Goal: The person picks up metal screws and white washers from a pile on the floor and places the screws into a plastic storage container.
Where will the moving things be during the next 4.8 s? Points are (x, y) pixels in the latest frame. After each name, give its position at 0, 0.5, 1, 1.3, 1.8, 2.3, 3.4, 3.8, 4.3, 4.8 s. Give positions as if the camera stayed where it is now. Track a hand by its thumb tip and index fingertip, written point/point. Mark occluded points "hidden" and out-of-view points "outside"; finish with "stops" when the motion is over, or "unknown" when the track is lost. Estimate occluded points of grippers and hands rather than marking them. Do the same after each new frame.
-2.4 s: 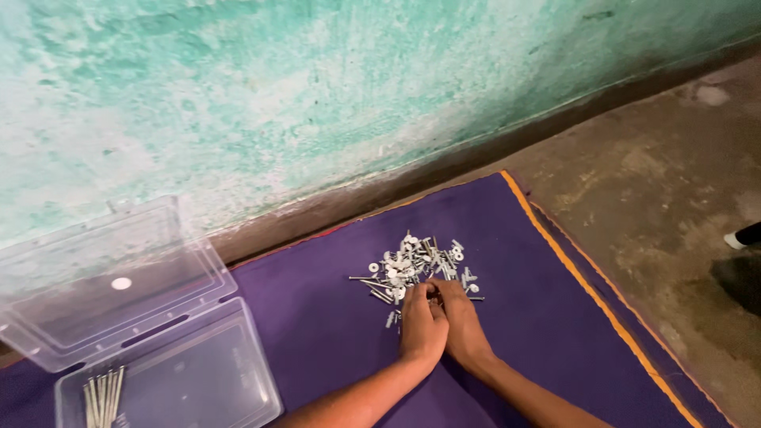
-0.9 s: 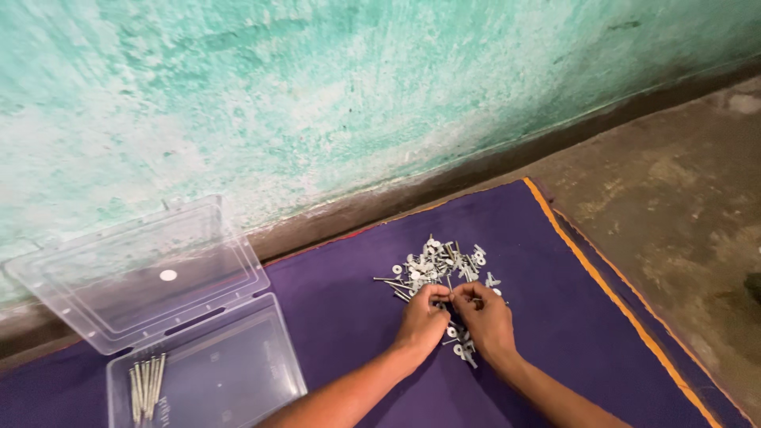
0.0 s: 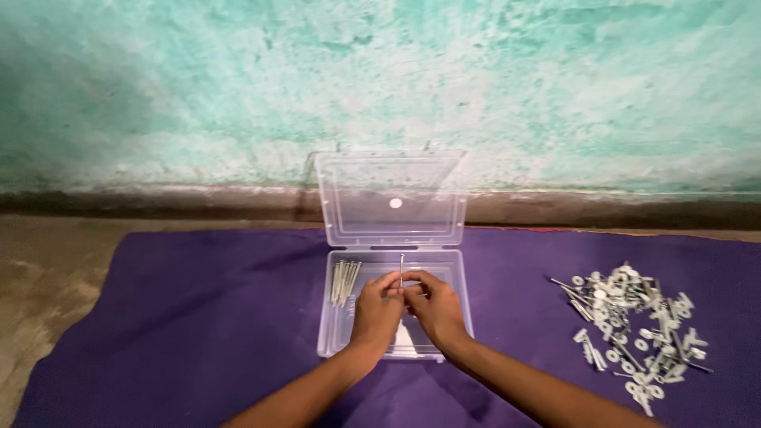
long silver screw: (402, 272) (339, 284) (337, 282) (343, 281) (343, 283) hidden hidden hidden hidden hidden
left hand: (397, 290)/(402, 273) (330, 308)/(330, 282) (334, 315)/(330, 282) (345, 308)/(340, 285) (359, 296)/(351, 285) (393, 295)/(377, 255) (675, 337)/(680, 311) (671, 323)/(677, 290) (650, 316)/(652, 292) (645, 326)/(655, 297)
right hand: (406, 289)/(402, 278) (331, 294)/(330, 288) (329, 300)/(325, 292) (345, 293)/(348, 275) (355, 288)/(352, 271) (392, 266)/(392, 254) (681, 330)/(680, 313) (689, 312)/(687, 300) (665, 309)/(662, 310) (651, 305)/(653, 307)

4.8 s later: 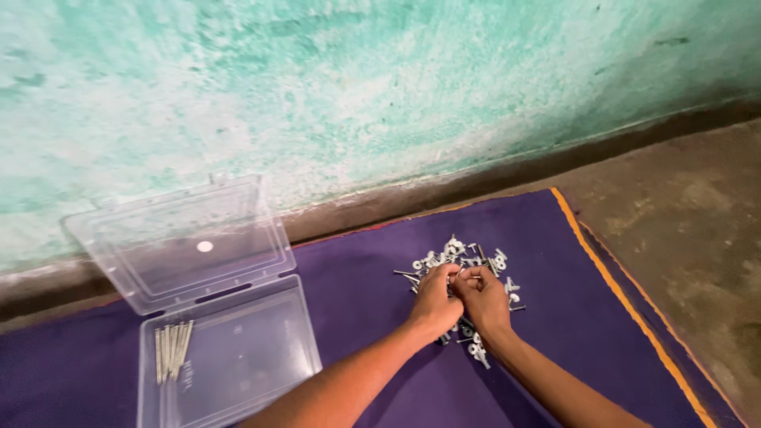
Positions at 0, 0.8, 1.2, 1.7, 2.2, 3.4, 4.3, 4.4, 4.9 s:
short thick metal bolt: (455, 277) (295, 295) (282, 299) (288, 296) (292, 294) (287, 293) (268, 306) stops
left hand: (453, 299)/(456, 269) (281, 324)/(272, 294) (265, 318)/(268, 301) (263, 314)/(271, 300) (266, 319)/(272, 296) (247, 343)/(257, 297) (232, 335)/(246, 299) (236, 337)/(251, 301) (243, 333)/(251, 301)
right hand: (455, 277)/(459, 278) (275, 308)/(280, 300) (253, 317)/(263, 306) (280, 315)/(273, 306) (287, 313)/(281, 301) (276, 327)/(270, 313) (256, 340)/(250, 317) (257, 345)/(251, 318) (259, 347)/(254, 319)

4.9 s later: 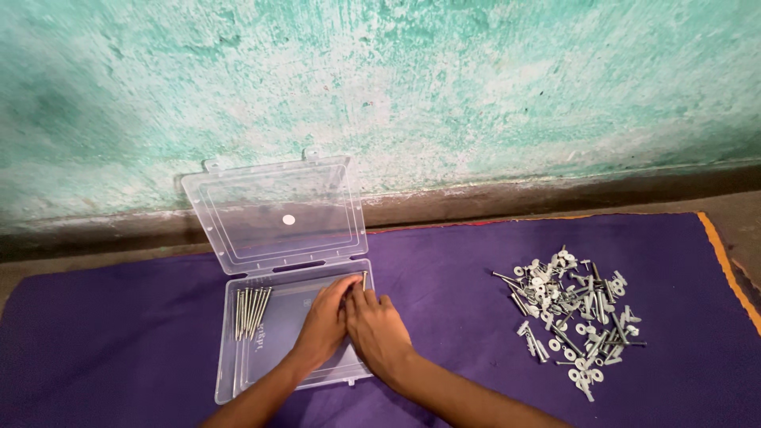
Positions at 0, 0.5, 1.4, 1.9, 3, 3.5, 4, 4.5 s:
short thick metal bolt: hidden hidden hidden hidden (436, 276) (348, 288) (350, 282) (350, 279)
left hand: (346, 305)/(357, 276) (344, 307)/(347, 275) (502, 314)/(499, 302) (522, 326)/(526, 298) (435, 305)/(436, 275) (352, 312)/(349, 282) (349, 312)/(354, 279) (343, 313)/(351, 279)
right hand: (359, 323)/(358, 295) (359, 326)/(351, 290) (520, 316)/(512, 297) (550, 315)/(552, 307) (438, 282)/(440, 285) (347, 298)/(358, 296) (355, 296)/(358, 291) (364, 296)/(360, 290)

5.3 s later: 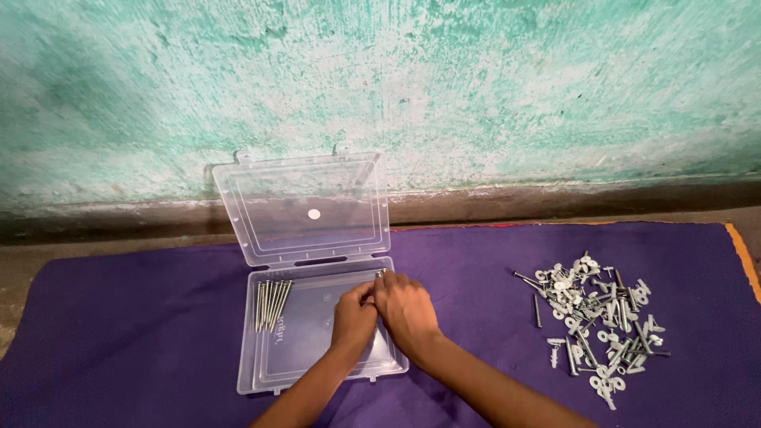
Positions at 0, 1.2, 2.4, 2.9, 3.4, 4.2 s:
left hand: (373, 299)/(380, 281) (436, 302)/(449, 266) (573, 315)/(573, 278) (567, 322)/(570, 284) (568, 315)/(567, 284) (497, 278)/(497, 257)
right hand: (387, 299)/(387, 290) (451, 280)/(451, 273) (578, 280)/(588, 279) (584, 292)/(582, 282) (567, 287)/(576, 290) (514, 273)/(516, 275)

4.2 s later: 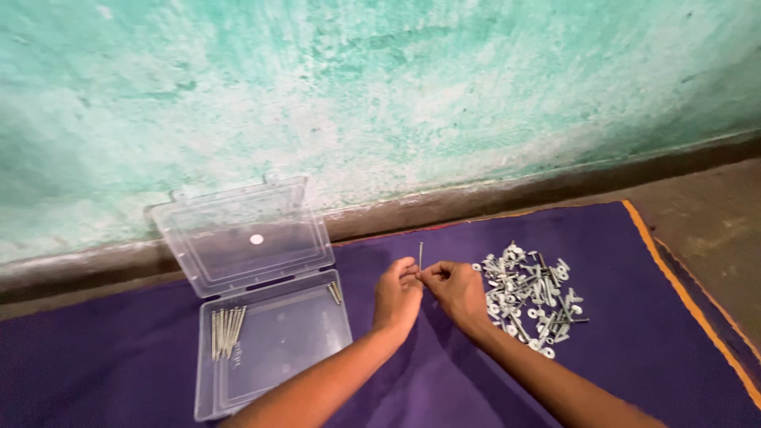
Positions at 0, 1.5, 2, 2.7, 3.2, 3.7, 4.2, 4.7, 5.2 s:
thin silver screw: (421, 259) (287, 312) stops
thin silver screw: (469, 303) (469, 303) (469, 303) (469, 303) hidden hidden hidden hidden (427, 277)
left hand: (412, 278)/(412, 260) (276, 325)/(259, 317) (271, 330)/(254, 318) (393, 300)/(374, 275) (476, 306)/(467, 283) (453, 279)/(445, 274) (460, 274)/(458, 270) (448, 294)/(449, 301) (432, 292)/(435, 284)
right hand: (422, 271)/(427, 273) (269, 323)/(277, 326) (264, 327)/(270, 328) (379, 290)/(382, 282) (475, 298)/(475, 288) (463, 279)/(469, 274) (460, 278)/(464, 276) (453, 292)/(459, 286) (441, 292)/(445, 286)

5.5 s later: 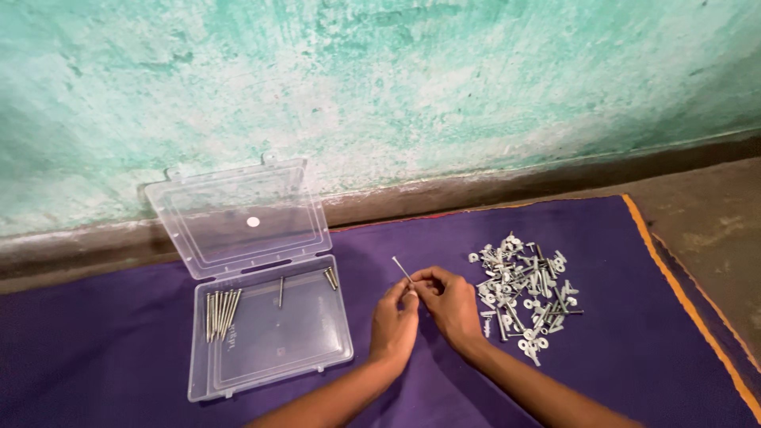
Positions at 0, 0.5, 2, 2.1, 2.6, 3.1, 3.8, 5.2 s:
thin silver screw: (403, 270) (291, 288) (252, 314) (264, 304) (270, 299) stops
left hand: (410, 293)/(411, 280) (304, 312)/(290, 291) (276, 319)/(243, 303) (276, 316)/(248, 299) (278, 312)/(259, 291) (280, 312)/(265, 287) (278, 315)/(268, 288) (315, 256)/(312, 258)
right hand: (417, 282)/(416, 277) (301, 298)/(301, 295) (276, 314)/(282, 314) (278, 314)/(282, 312) (284, 310)/(280, 298) (279, 314)/(282, 300) (281, 315)/(276, 298) (319, 265)/(322, 257)

